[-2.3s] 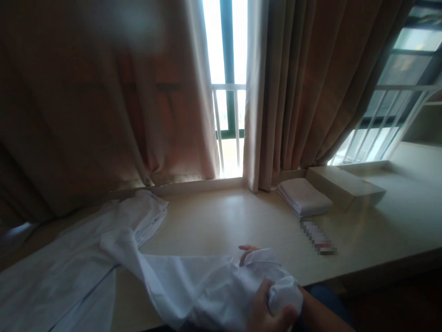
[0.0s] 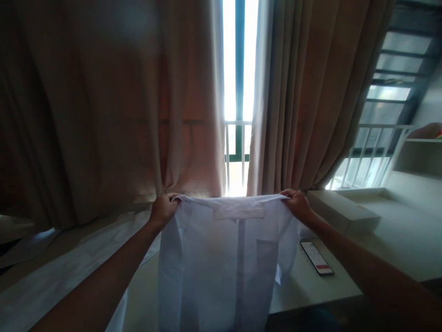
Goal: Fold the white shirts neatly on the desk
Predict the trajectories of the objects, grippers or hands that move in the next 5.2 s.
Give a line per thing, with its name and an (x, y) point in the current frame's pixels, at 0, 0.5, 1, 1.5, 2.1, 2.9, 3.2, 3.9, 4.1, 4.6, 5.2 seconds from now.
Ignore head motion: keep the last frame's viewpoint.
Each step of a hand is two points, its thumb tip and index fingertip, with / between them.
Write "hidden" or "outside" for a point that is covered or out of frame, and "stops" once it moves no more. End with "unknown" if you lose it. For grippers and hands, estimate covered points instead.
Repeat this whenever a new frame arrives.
white collared long-sleeve shirt: (224, 272) (235, 257) (245, 269) (237, 268) (237, 260) outside (242, 310) (235, 266) (234, 267) (236, 257) (233, 270)
left hand: (181, 198)/(181, 196) (165, 157)/(162, 155) (183, 180)/(183, 174) (186, 181)/(185, 183) (168, 165)/(166, 169) unknown
right hand: (281, 199)/(279, 198) (310, 140)/(308, 143) (302, 156)/(301, 163) (296, 177)/(294, 178) (293, 167)/(295, 170) (324, 301)/(328, 282) unknown

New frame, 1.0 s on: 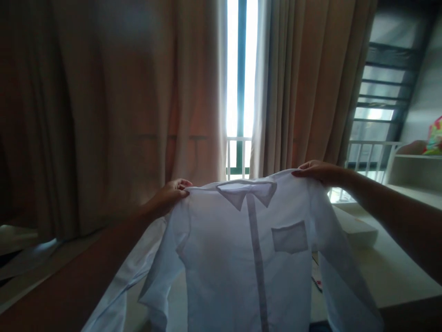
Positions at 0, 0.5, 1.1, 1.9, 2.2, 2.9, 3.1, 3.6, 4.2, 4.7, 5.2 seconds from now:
white collared long-sleeve shirt: (247, 267) (241, 269) (240, 261) outside (243, 325) (236, 279) (235, 280) (237, 270) (234, 284) stops
left hand: (193, 193)/(192, 187) (195, 193)/(193, 195) (181, 180)/(178, 183) unknown
right hand: (294, 173)/(294, 179) (290, 191)/(289, 191) (287, 182)/(290, 184) (321, 312)/(325, 292) unknown

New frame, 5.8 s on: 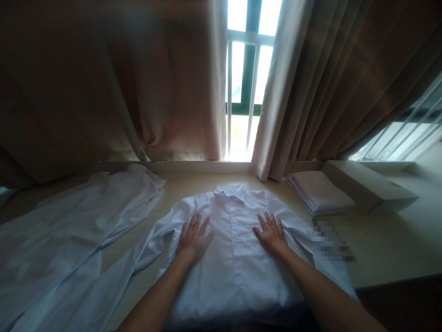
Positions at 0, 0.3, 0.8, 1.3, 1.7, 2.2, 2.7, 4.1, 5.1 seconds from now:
white collared long-sleeve shirt: (233, 254) (233, 254) (233, 254) (233, 254) (228, 256) (224, 257) (226, 256) (233, 287) (235, 281)
right hand: (256, 228)/(260, 215) (255, 228)/(260, 215) (255, 228)/(260, 215) (238, 227)/(241, 213) (227, 223)/(230, 218) (221, 194)/(220, 195) (222, 202)/(221, 204) (266, 254)/(266, 238) (255, 221)/(251, 218)

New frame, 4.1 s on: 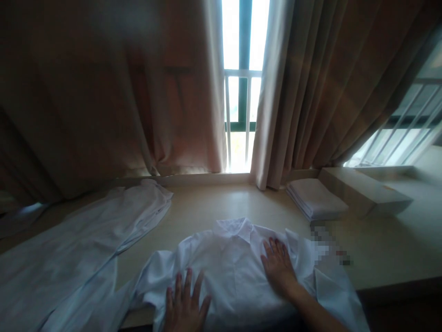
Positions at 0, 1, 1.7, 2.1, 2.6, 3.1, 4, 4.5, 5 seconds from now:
white collared long-sleeve shirt: (233, 286) (236, 281) (236, 278) (235, 279) (234, 280) (235, 277) (239, 279) stops
left hand: (204, 294)/(202, 273) (209, 227)/(206, 231) (216, 222)/(216, 223) (217, 222)/(217, 223) (215, 222)/(217, 223) (217, 220)/(217, 216) (240, 233)/(239, 236) stops
right hand: (264, 256)/(265, 241) (253, 225)/(250, 223) (248, 221)/(247, 223) (246, 221)/(246, 224) (248, 220)/(247, 222) (252, 222)/(248, 217) (250, 222)/(243, 221) stops

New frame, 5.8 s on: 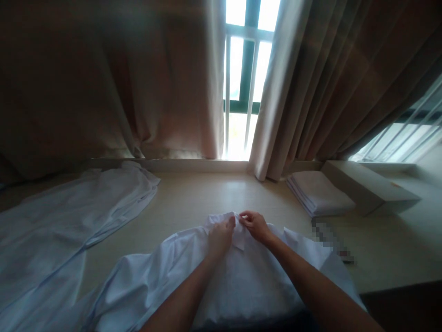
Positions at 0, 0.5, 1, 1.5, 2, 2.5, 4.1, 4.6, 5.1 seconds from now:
white collared long-sleeve shirt: (233, 281) (234, 278) (236, 278) (231, 279) (219, 283) (216, 284) (221, 277) (224, 279) (227, 270)
left hand: (231, 219)/(234, 228) (236, 210)/(235, 222) (235, 206)/(237, 218) (207, 226)/(205, 222) (207, 224)/(204, 221) (201, 222)/(201, 222) (207, 214)/(207, 218) (199, 225)/(196, 222) (198, 216)/(196, 216)
right hand: (240, 218)/(238, 219) (244, 212)/(244, 224) (245, 214)/(243, 220) (247, 218)/(247, 218) (206, 215)/(211, 220) (211, 213)/(214, 219) unknown

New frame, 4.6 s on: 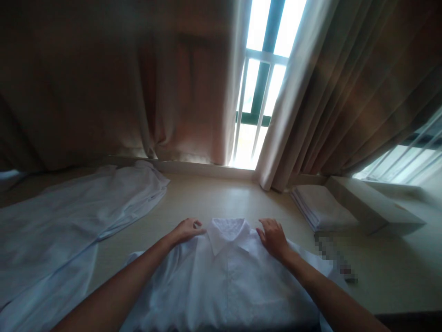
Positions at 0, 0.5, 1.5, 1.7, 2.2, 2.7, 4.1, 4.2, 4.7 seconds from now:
white collared long-sleeve shirt: (227, 286) (229, 277) (234, 269) (232, 274) (230, 279) hidden (233, 285) stops
left hand: (206, 229)/(202, 226) (204, 220)/(203, 220) (228, 238)/(228, 229) (229, 250)/(227, 233) (228, 251)/(225, 233) unknown
right hand: (257, 229)/(256, 223) (251, 242)/(253, 228) (246, 231)/(244, 224) (233, 246)/(234, 232) (232, 246)/(234, 231) unknown

